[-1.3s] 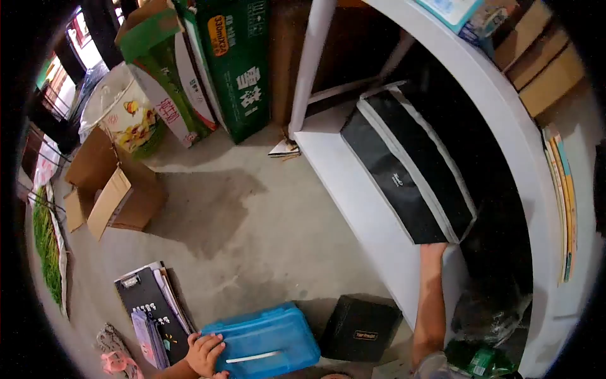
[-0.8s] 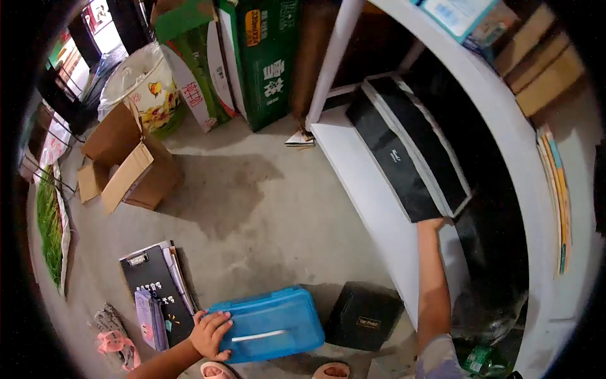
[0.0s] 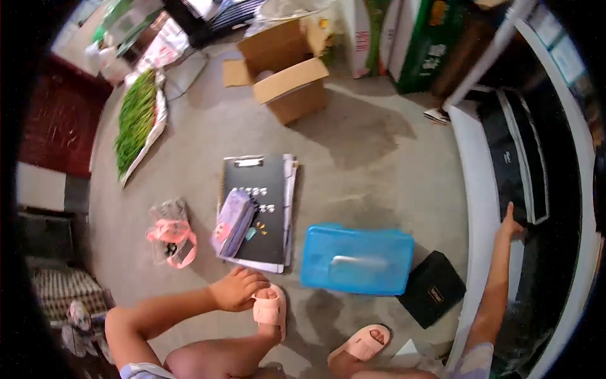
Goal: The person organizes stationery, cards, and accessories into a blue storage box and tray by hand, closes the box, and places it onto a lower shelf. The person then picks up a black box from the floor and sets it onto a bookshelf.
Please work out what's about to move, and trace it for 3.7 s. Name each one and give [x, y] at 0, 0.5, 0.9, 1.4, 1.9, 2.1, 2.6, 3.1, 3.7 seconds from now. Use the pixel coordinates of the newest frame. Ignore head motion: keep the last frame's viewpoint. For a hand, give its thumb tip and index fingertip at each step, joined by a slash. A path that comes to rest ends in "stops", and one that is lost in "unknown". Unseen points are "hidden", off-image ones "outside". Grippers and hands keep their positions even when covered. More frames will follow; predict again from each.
blue plastic storage box with white handle: [357, 261] [357, 261] [357, 257] [355, 255] [357, 256] [388, 260] [540, 210] [553, 176] [548, 126]
left hand: [255, 299]/[268, 284] [246, 232]/[245, 213] [310, 272]/[324, 256] [301, 242]/[310, 252] [324, 240]/[341, 253] [359, 227]/[371, 244] [473, 165]/[480, 173] [351, 290]/[354, 286] [361, 317]/[365, 315]
right hand: [508, 204]/[518, 225] [373, 282]/[374, 266] [367, 293]/[369, 282] [415, 260]/[404, 257] [420, 259]/[397, 256] [453, 296]/[431, 276] [563, 266]/[550, 243] [550, 213]/[567, 219] [548, 159]/[569, 171]

